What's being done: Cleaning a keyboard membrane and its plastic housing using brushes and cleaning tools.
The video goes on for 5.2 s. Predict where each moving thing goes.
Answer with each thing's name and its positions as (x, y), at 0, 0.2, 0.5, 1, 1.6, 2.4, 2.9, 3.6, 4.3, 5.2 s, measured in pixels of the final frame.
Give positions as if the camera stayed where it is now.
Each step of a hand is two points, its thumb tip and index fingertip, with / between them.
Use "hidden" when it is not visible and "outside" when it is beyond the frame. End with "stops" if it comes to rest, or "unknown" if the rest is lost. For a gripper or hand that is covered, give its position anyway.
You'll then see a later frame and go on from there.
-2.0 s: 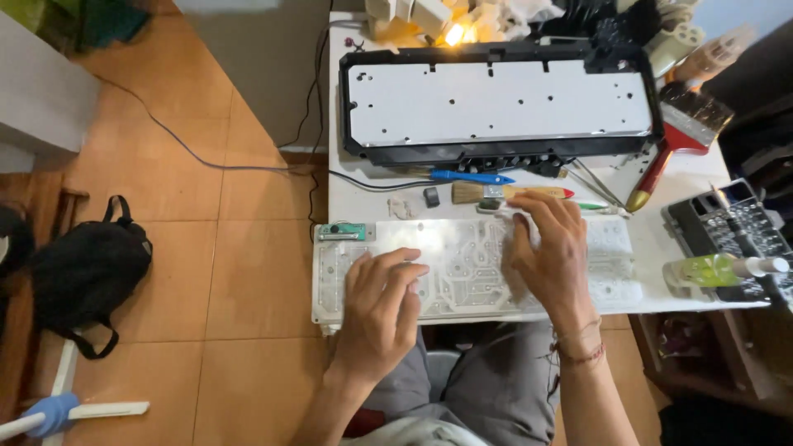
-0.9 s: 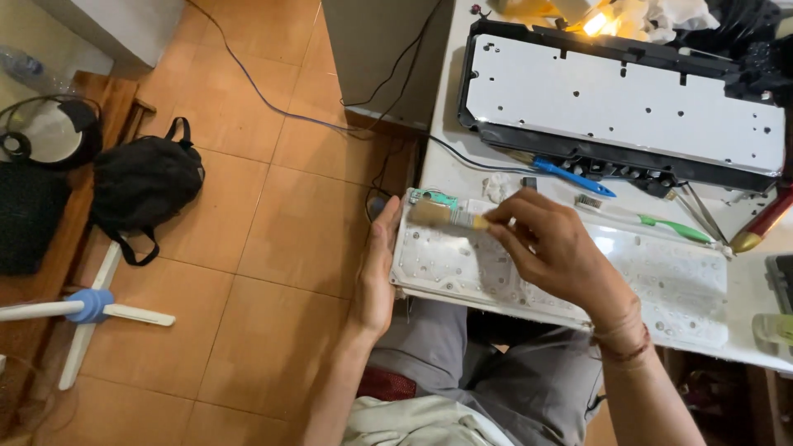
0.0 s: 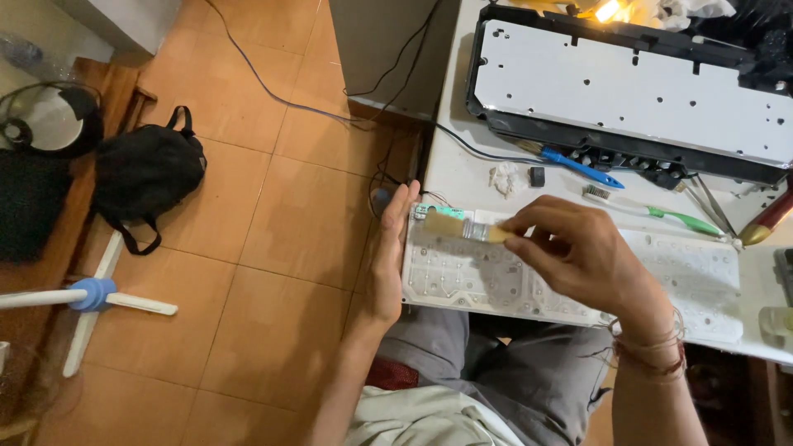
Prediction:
small wooden paintbrush with red tip: (488, 233) (494, 233) (482, 227) (486, 231) (478, 257) (576, 237) (585, 210) stops
green and white toothbrush: (653, 212) (653, 212) (653, 212) (653, 212) (653, 212) (653, 212) (653, 212) (653, 212) (674, 190) (519, 195)
left hand: (389, 222)/(406, 183) (439, 285)/(407, 199) (441, 324)/(411, 201) (443, 320)/(410, 199) (442, 320)/(411, 199) (509, 287)/(497, 263) (535, 251)/(546, 241) (453, 239)/(428, 192) (475, 244)/(440, 191) (394, 247)/(407, 233)
right hand: (508, 240)/(500, 234) (519, 254)/(505, 237) (512, 244)/(503, 234) (504, 228)/(490, 225) (497, 248)/(482, 256) (585, 264)/(586, 245) (643, 211)/(636, 202) (633, 200)/(622, 187) (632, 201)/(633, 196) (518, 207)/(509, 224)

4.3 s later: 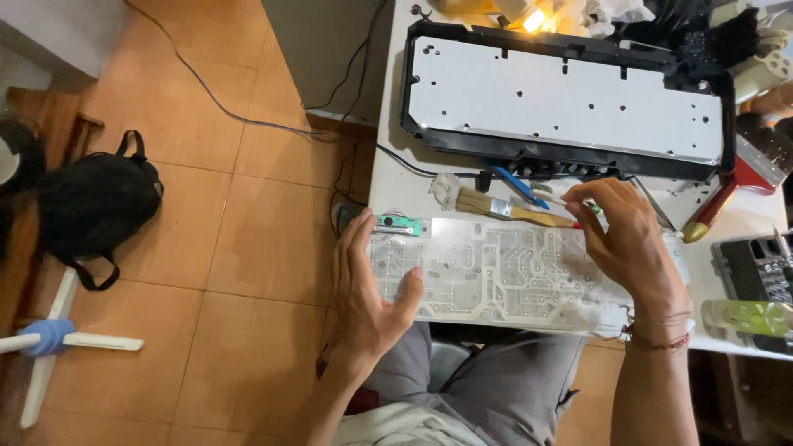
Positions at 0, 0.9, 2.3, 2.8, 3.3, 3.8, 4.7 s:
green and white toothbrush: (590, 207) (446, 224) (479, 272) (469, 281) (425, 208) (426, 195) (411, 182)
left hand: (413, 268)/(372, 217) (345, 270)/(360, 252) (329, 213)/(321, 183) (385, 184)/(390, 186) (388, 215)/(397, 194) (368, 234)/(385, 205) (364, 227)/(382, 195)
right hand: (569, 208)/(570, 203) (459, 223)/(454, 239) (460, 220)/(467, 239) (458, 228)/(462, 257) (449, 218)/(453, 242) (459, 216)/(459, 236) (449, 214)/(453, 208)

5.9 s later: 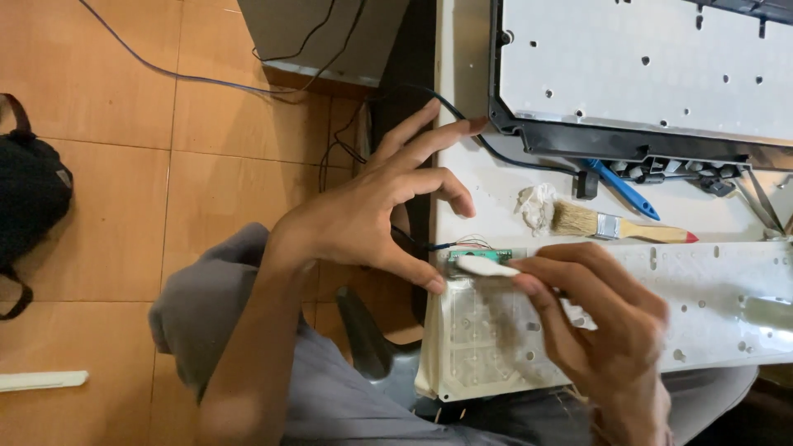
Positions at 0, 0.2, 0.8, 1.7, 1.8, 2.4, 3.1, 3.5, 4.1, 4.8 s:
green and white toothbrush: (527, 275) (553, 290) (551, 305) (547, 310) (517, 306) (515, 291) (565, 289) (586, 300) (630, 215) (622, 212)
left hand: (445, 291)/(462, 225) (444, 290)/(463, 226) (444, 291)/(459, 255) (437, 295)/(460, 257) (439, 294)/(460, 259) (439, 297)/(457, 258) (438, 296)/(456, 253) (440, 294)/(462, 247) (532, 240)/(541, 230) (444, 277)/(498, 271)
right hand: (516, 282)/(519, 269) (543, 289)/(546, 280) (534, 304)/(541, 288) (529, 304)/(535, 292) (499, 303)/(507, 292) (498, 280)/(503, 274) (555, 282)/(554, 278) (561, 282)/(561, 283) (598, 208)/(602, 196) (600, 240)/(606, 208)

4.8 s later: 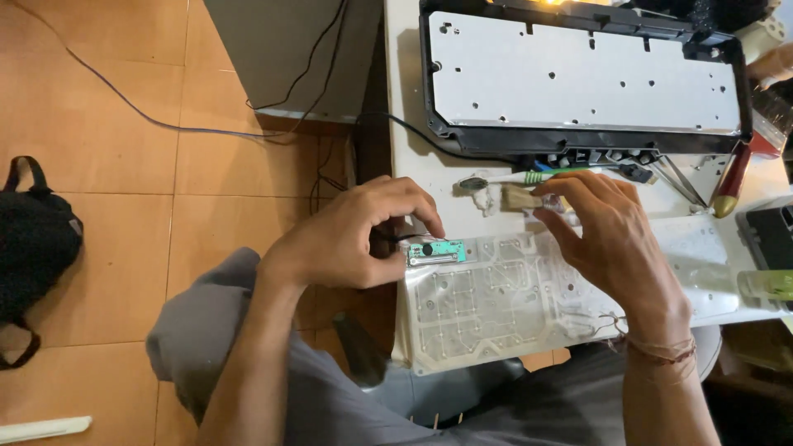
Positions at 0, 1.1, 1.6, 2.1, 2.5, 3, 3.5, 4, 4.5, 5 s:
small wooden paintbrush with red tip: (533, 199) (555, 221) (488, 261) (559, 210) (423, 222) (464, 213) (478, 213) (457, 227) (483, 232) (454, 250)
left hand: (397, 252)/(439, 242) (412, 323)/(430, 197) (414, 321)/(428, 198) (413, 322)/(428, 199) (414, 321)/(428, 204) (413, 319)/(428, 199) (413, 320)/(428, 199) (413, 319)/(429, 200) (417, 315)/(429, 200) (414, 312)/(431, 201)
right hand: (538, 221)/(536, 193) (496, 212)/(475, 204) (519, 261)/(477, 266) (501, 237)/(497, 239) (422, 254)/(431, 248) (440, 246)/(447, 239) (429, 234)/(427, 237) (426, 248)/(413, 246) (436, 250)/(430, 255) (411, 262)/(409, 255)

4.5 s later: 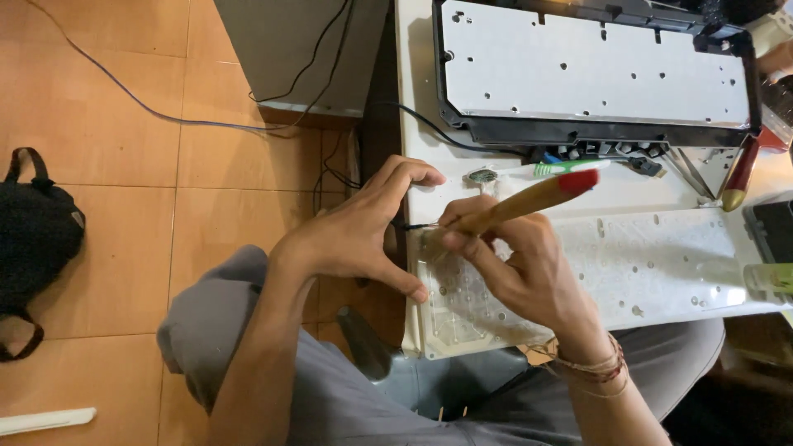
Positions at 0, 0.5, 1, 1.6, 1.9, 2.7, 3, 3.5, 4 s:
small wooden paintbrush with red tip: (502, 212) (466, 229) (509, 220) (588, 204) (592, 196) stops
green and white toothbrush: (543, 170) (543, 170) (543, 170) (543, 170) (543, 175) (518, 260) (506, 296) (531, 292) (535, 300)
left hand: (429, 301)/(441, 187) (425, 298)/(442, 187) (433, 308)/(445, 186) (497, 199)/(506, 184) (491, 184)/(498, 176) (439, 364)/(458, 217) (426, 374)/(445, 214) (435, 368)/(444, 216) (432, 362)/(447, 217)
right hand: (449, 235)/(443, 240) (424, 246)/(422, 240) (447, 237)/(442, 230) (625, 208)/(619, 177) (567, 191)/(568, 161) (517, 273)/(524, 257) (513, 316)/(503, 302) (536, 315)/(531, 303) (546, 321)/(534, 305)

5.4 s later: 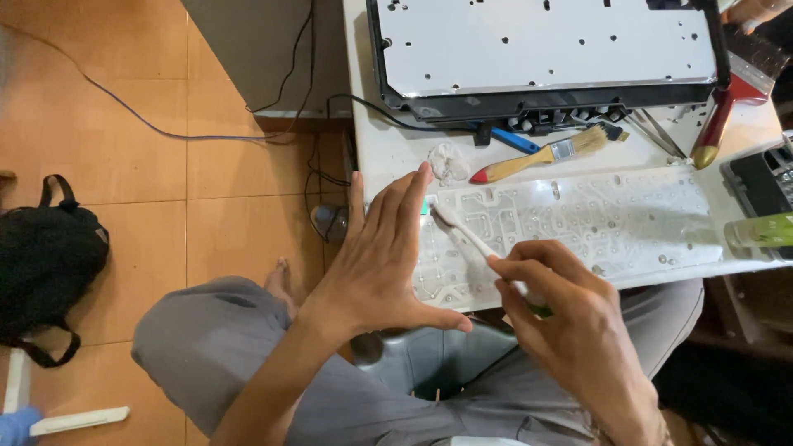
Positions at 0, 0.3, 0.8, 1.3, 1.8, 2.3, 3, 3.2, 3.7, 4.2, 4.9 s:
green and white toothbrush: (493, 258) (558, 296) (567, 334) (555, 348) (526, 355) (521, 351) (526, 330) (523, 325) (505, 309) (483, 304) (499, 300)
translucent keyboard membrane with green circuit board: (549, 238) (549, 238) (549, 238) (564, 240) (565, 240) (565, 239) (564, 232) (560, 225) stops
left hand: (475, 335)/(425, 168) (421, 319)/(449, 221) (419, 316)/(403, 301) (408, 319)/(411, 306) (400, 300)/(397, 298) (422, 300)/(424, 307) (426, 282)/(411, 252) (418, 279)/(406, 245) (418, 267)/(399, 238) stops
right hand: (506, 286)/(494, 263) (561, 317)/(557, 302) (572, 356)/(569, 343) (561, 370)/(557, 351) (535, 375)/(525, 358) (531, 368)/(520, 352) (531, 347)/(528, 331) (527, 339)/(526, 325) (511, 330)/(507, 309) (491, 333)/(481, 307) (513, 325)/(497, 300)

